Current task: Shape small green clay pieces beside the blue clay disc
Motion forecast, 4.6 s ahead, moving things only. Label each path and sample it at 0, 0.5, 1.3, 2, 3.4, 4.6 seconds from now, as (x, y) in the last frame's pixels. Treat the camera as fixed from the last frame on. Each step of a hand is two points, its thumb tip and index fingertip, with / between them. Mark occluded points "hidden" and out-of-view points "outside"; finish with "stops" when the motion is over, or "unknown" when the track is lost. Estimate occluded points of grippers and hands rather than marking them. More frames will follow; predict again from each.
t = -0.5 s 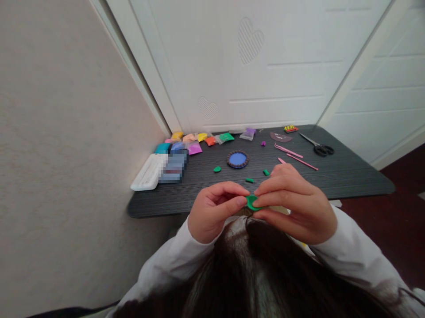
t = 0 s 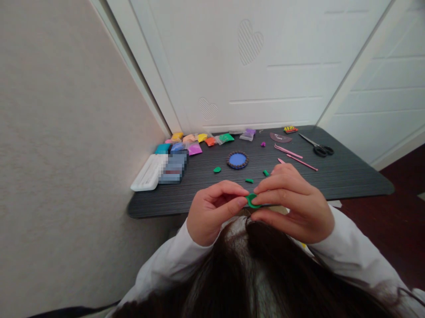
right hand: (261, 215)/(255, 205) (261, 212)/(256, 200) (264, 205)/(257, 199) (266, 206)/(257, 200) (263, 203)/(256, 198) (262, 206)/(256, 202)

